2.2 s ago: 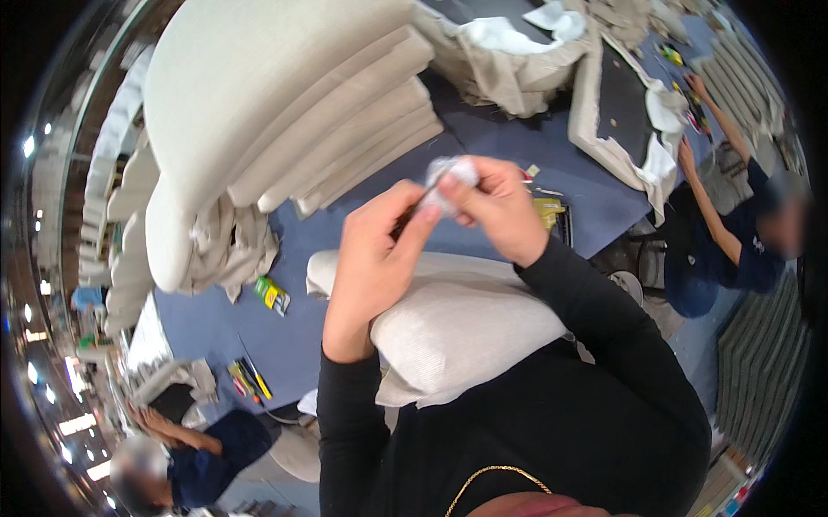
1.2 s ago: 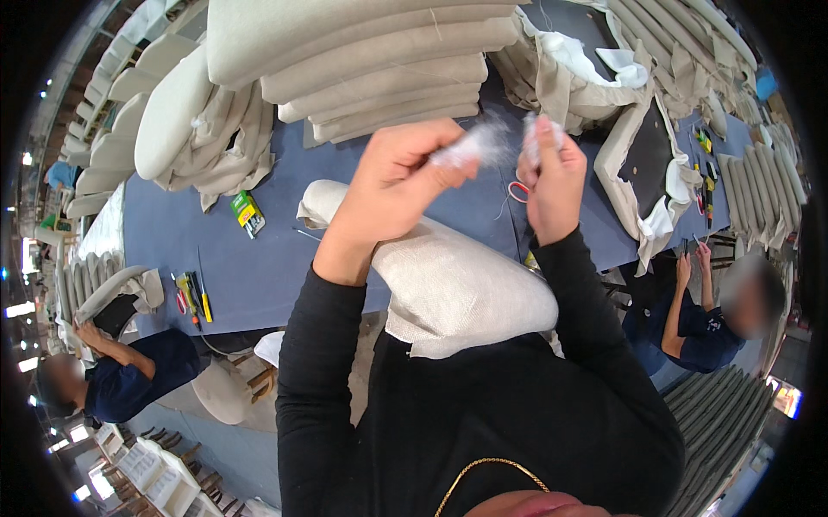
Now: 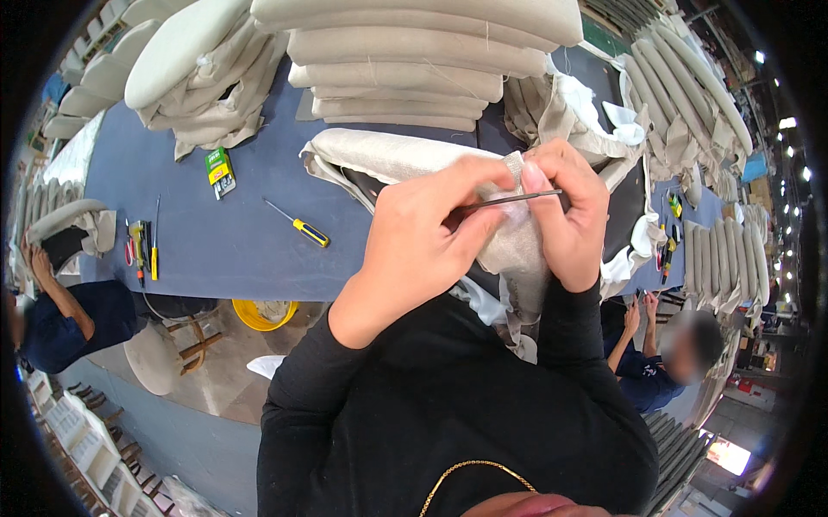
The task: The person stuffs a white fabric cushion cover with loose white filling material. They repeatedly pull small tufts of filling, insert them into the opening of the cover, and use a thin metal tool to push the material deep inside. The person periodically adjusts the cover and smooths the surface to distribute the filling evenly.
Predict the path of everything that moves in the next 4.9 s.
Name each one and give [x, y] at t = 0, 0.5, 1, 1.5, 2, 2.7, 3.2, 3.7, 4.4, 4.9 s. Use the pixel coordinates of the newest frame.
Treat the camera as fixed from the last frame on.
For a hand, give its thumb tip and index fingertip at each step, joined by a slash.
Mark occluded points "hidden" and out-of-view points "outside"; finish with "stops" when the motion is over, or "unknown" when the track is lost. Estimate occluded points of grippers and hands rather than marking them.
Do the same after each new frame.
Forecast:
beige fabric-covered cushion: [459, 187] [449, 200] [446, 200] [446, 199] [454, 211] [436, 256] [424, 259] stops
thin metal stuffing tool: [507, 200] [493, 231] [489, 230] [494, 230] [480, 252] hidden hidden [422, 308] hidden hidden
wad of white filling: hidden hidden hidden hidden hidden [548, 292] [545, 283] [542, 274] [534, 268] [533, 278]
small tuft of white filling: [510, 207] [501, 227] hidden hidden hidden hidden hidden hidden hidden hidden
left hand: [491, 211]/[501, 184] [461, 246]/[460, 238] [460, 245]/[458, 236] [470, 245]/[469, 235] [474, 260]/[471, 257] [444, 315]/[432, 302] [428, 318]/[419, 307] [399, 317]/[395, 310] [421, 305]/[419, 293] [421, 311]/[419, 301]
right hand: [514, 191]/[523, 172] [516, 213]/[530, 189] [518, 218]/[527, 190] [520, 234]/[522, 188] [519, 284]/[535, 237] [489, 345]/[516, 276] [475, 336]/[505, 288] [479, 323]/[504, 262] [485, 325]/[482, 253] [482, 329]/[478, 266]

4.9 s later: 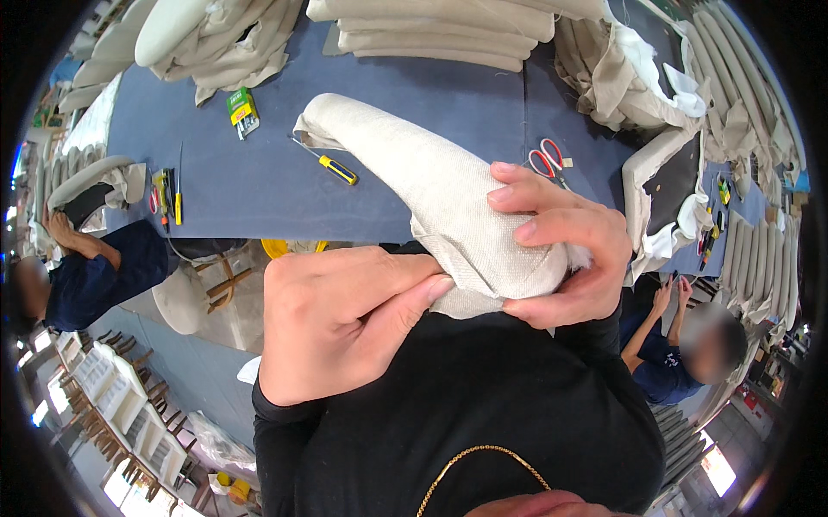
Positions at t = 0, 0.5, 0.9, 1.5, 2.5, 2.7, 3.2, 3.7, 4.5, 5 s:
beige fabric-covered cushion: [450, 207] [444, 206] [454, 207] [492, 267] [483, 283] [483, 283] [483, 283] [483, 283] [513, 170] [451, 157]
thin metal stuffing tool: hidden hidden [374, 104] [573, 146] [509, 109] [512, 147] [404, 191] [610, 158] outside [573, 190]
wad of white filling: [578, 257] [579, 261] hidden hidden [587, 170] [545, 163] [642, 142] hidden hidden hidden
small tuft of white filling: hidden hidden hidden hidden hidden hidden [517, 220] [490, 104] outside [500, 144]
left hand: [436, 282]/[435, 270] [437, 285]/[432, 281] [361, 136]/[363, 142] [555, 255]/[572, 150] [527, 192]/[514, 142] [545, 194]/[521, 163] [516, 219]/[494, 218] [542, 150]/[545, 142] [497, 238]/[516, 144] [414, 34]/[405, 34]
right hand: [510, 305]/[512, 234] [509, 303]/[522, 243] [521, 290]/[534, 248] [615, 195]/[581, 192] [611, 155]/[558, 132] [572, 164]/[533, 139] [644, 144]/[631, 125] [632, 164]/[624, 140] outside [516, 153]/[530, 124]

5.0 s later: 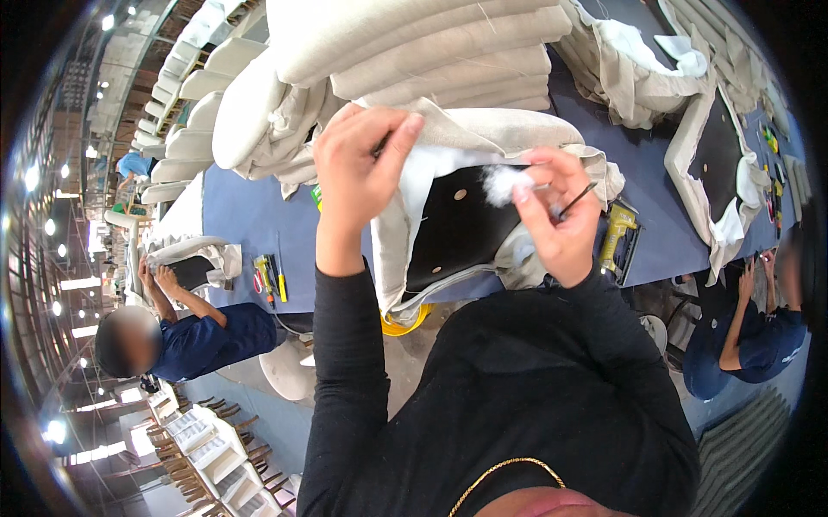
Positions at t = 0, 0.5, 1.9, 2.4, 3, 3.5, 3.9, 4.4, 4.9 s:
beige fabric-covered cushion: [466, 207] [527, 216] [495, 228] [497, 228] [482, 259] [478, 282] [474, 284] [459, 292] [466, 289]
thin metal stuffing tool: [576, 200] hidden [525, 206] [507, 217] hidden hidden hidden hidden hidden
small tuft of white filling: [505, 185] hidden [490, 180] [484, 208] hidden hidden hidden hidden hidden
left hand: [415, 125]/[411, 127] [528, 145]/[502, 128] [484, 145]/[470, 140] [473, 194]/[463, 184] [463, 354]/[470, 201] [459, 358]/[479, 244] [460, 353]/[488, 254] [442, 356]/[477, 263] [453, 347]/[481, 255]
right hand: [519, 188]/[521, 160] [517, 160]/[526, 146] [546, 244]/[536, 234] [525, 246]/[510, 237] [549, 305]/[539, 296] [543, 332]/[549, 331] [535, 345]/[546, 340] [538, 351]/[542, 348] [545, 350]/[548, 350]

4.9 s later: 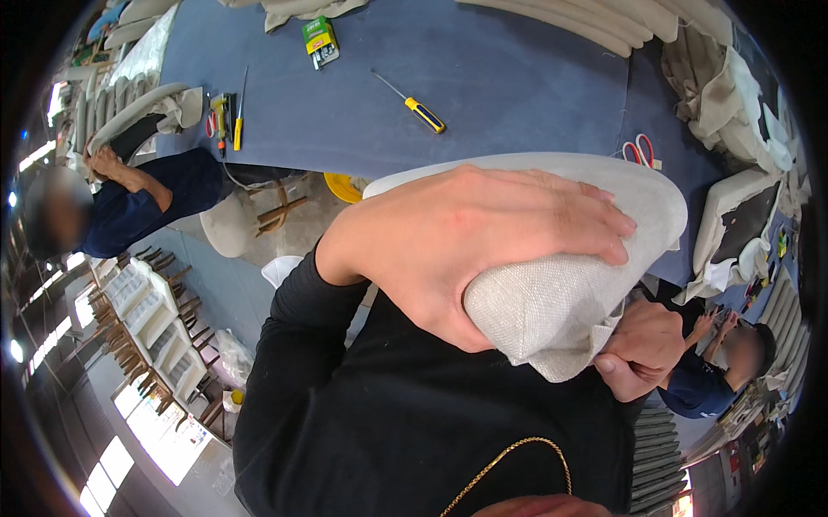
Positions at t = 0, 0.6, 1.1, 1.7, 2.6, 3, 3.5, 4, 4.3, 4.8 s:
beige fabric-covered cushion: [556, 265] [569, 272] [592, 255] [602, 252] [614, 240] [600, 251] [612, 316] [612, 316] [612, 316] [625, 259]
thin metal stuffing tool: hidden hidden hidden [606, 376] [620, 349] [616, 356] [666, 293] [716, 194] [734, 121] [614, 31]
wad of white filling: hidden hidden hidden hidden hidden hidden [732, 263] [715, 168] [693, 101] [597, 59]
left hand: [505, 328]/[618, 252] [518, 337]/[630, 258] [549, 349]/[579, 284] [542, 338]/[545, 270] [562, 322]/[589, 269] [539, 329]/[589, 271] [622, 299]/[659, 248] [698, 170]/[690, 156] [701, 131]/[693, 119] [580, 323]/[641, 251]
right hand: [592, 357]/[592, 355] [590, 370]/[592, 368] [612, 364]/[608, 366] [607, 359]/[596, 368] [626, 351]/[605, 370] [633, 364]/[623, 371] [792, 283]/[768, 264] [749, 245]/[739, 229] [712, 94]/[699, 75] [618, 68]/[599, 30]

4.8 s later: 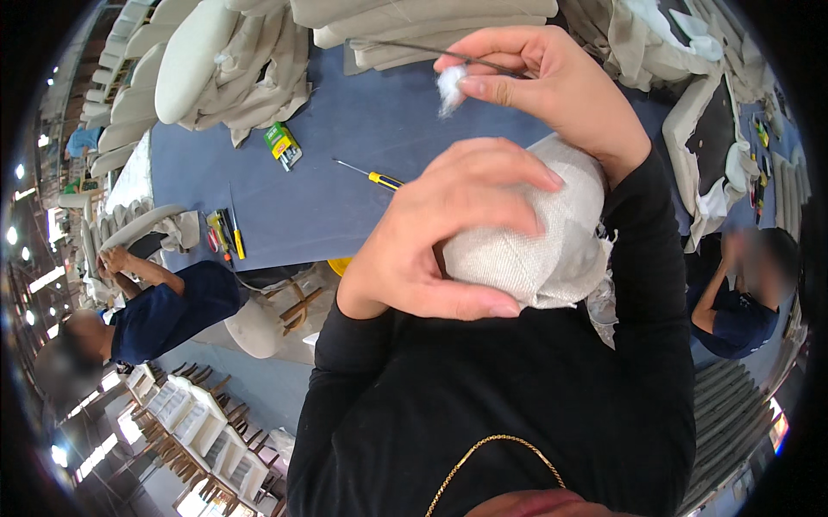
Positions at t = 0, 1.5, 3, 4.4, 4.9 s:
beige fabric-covered cushion: [530, 239] [484, 153] [472, 143] [474, 262] [475, 267]
thin metal stuffing tool: [453, 56] [521, 169] [484, 175] [561, 320] [560, 328]
wad of white filling: [452, 88] [458, 137] hidden hidden hidden
left hand: [513, 309]/[532, 225] [430, 102]/[421, 91] [410, 136]/[412, 116] [462, 348]/[492, 231] [467, 332]/[503, 233]
right hand: [466, 86]/[446, 61] [553, 202]/[539, 195] [517, 202]/[505, 207] [572, 323]/[549, 326] [564, 337]/[547, 325]

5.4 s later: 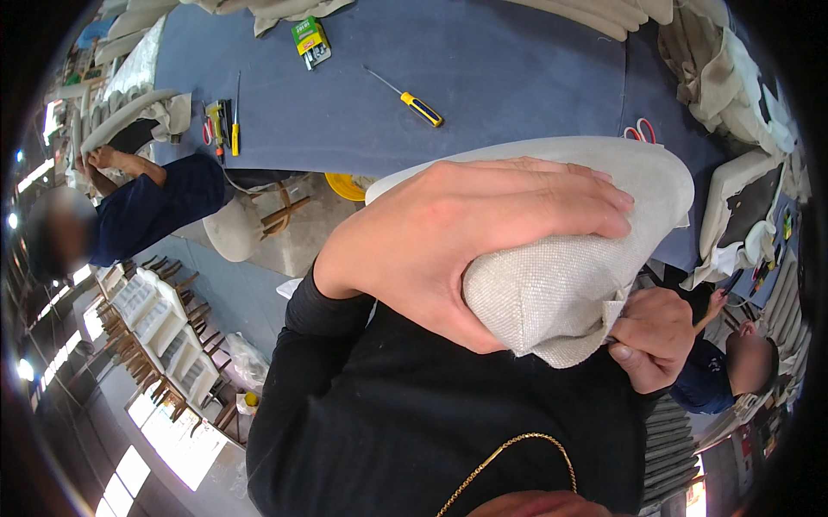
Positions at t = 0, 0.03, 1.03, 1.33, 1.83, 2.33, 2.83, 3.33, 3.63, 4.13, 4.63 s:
beige fabric-covered cushion: [556, 248] [558, 248] [633, 278] [643, 286] [649, 286] [657, 296] [650, 298] [646, 286] [632, 263] [590, 180] [614, 170]
thin metal stuffing tool: [653, 305] [656, 302] [731, 218] [742, 225] [736, 228] [733, 233] [728, 237] [732, 242] [738, 232] hidden hidden
left hand: [518, 318]/[618, 230] [519, 318]/[620, 229] [569, 365]/[648, 338] [604, 370]/[684, 338] [616, 370]/[686, 342] [617, 368]/[684, 351] [600, 379]/[678, 342] [626, 374]/[715, 333] [610, 341]/[708, 279] [469, 139]/[481, 110] [481, 160]/[476, 106]
right hand: [604, 350]/[595, 330] [603, 349]/[595, 329] [717, 246]/[690, 211] [725, 253]/[699, 233] [723, 256]/[701, 239] [718, 263]/[698, 245] [713, 269]/[691, 252] [715, 263]/[696, 240] [718, 256]/[698, 234] [731, 190]/[712, 168] [739, 255]/[736, 228]

